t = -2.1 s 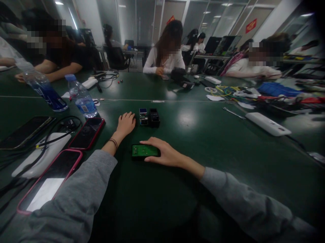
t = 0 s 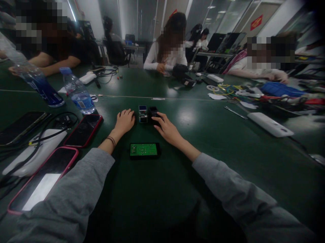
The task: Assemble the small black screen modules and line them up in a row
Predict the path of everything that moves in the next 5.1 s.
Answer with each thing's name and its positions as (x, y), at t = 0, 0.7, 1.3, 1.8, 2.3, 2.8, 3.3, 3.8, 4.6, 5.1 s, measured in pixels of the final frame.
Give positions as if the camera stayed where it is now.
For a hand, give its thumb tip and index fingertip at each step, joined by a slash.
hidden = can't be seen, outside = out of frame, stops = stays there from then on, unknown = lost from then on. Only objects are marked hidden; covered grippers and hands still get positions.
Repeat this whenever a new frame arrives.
black plastic module case: (153, 114) (155, 114) (155, 115) (155, 115) (155, 115) (158, 115) (161, 115) (163, 115) (221, 140) (291, 170)
right hand: (156, 126)/(152, 119) (156, 126)/(153, 119) (156, 126)/(153, 118) (156, 126)/(153, 118) (157, 126)/(153, 119) (158, 125)/(157, 118) (163, 118)/(164, 113) (162, 119)/(166, 112) unknown

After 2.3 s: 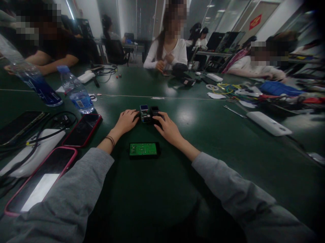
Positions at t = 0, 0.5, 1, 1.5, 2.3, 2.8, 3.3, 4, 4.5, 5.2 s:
green circuit board with small screen: (145, 113) (145, 114) (145, 114) (145, 114) (145, 114) (145, 114) (147, 114) (152, 114) (152, 114) (155, 112)
black plastic module case: (155, 114) (157, 114) (161, 114) (162, 114) (220, 139) (290, 168) stops
right hand: (156, 125)/(153, 118) (157, 124)/(156, 117) (162, 117)/(163, 112) (161, 118)/(166, 111) unknown

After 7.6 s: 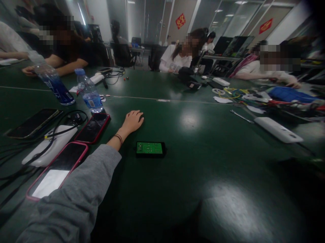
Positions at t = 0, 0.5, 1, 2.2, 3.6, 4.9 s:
black plastic module case: (299, 173) hidden hidden (165, 121) stops

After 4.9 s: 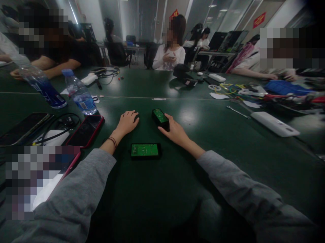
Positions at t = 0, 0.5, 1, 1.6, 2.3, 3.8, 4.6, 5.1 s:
green circuit board with small screen: (160, 116) (160, 116) (158, 117) (153, 120) (151, 123) (151, 122) (153, 121) (151, 125)
black plastic module case: (160, 120) (160, 120) (159, 120) (155, 120) (154, 120) (155, 118) (157, 117) (153, 118)
right hand: (159, 128)/(165, 114) (158, 128)/(165, 115) (161, 128)/(161, 113) (159, 131)/(156, 116) (157, 134)/(153, 119) (160, 128)/(157, 119) (163, 125)/(160, 117) (162, 129)/(152, 124)

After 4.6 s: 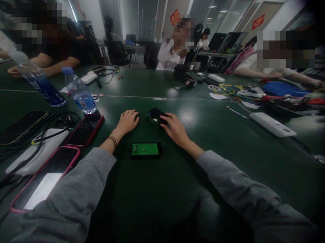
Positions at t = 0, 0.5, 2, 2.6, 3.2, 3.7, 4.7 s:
green circuit board with small screen: (153, 121) (151, 124) (149, 128) (147, 126) (147, 126) (148, 116) (148, 116)
black plastic module case: (157, 116) (153, 117) (155, 120) (155, 117) (167, 114) (160, 117) (160, 117)
right hand: (163, 124)/(160, 116) (162, 129)/(152, 124) (158, 131)/(153, 126) (160, 130)/(153, 127) (157, 129)/(155, 119) (148, 126)/(147, 116) (150, 154)/(147, 135)

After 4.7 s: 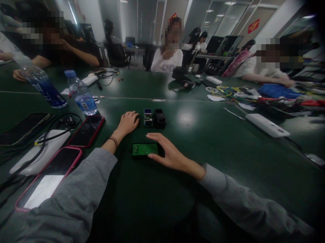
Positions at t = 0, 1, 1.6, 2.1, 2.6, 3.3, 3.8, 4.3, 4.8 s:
green circuit board with small screen: (145, 149) (192, 129) (185, 134) (176, 119) (170, 118) (173, 118) stops
black plastic module case: (146, 152) (193, 131) (188, 131) (176, 117) (171, 117) (190, 111) (188, 118) stops
right hand: (150, 154)/(147, 135) (191, 135)/(195, 127) (188, 136)/(191, 127) (178, 126)/(175, 114) (169, 126)/(169, 113) (188, 118)/(190, 107) (180, 120)/(181, 109) (147, 124)/(144, 116) (160, 125)/(159, 114)

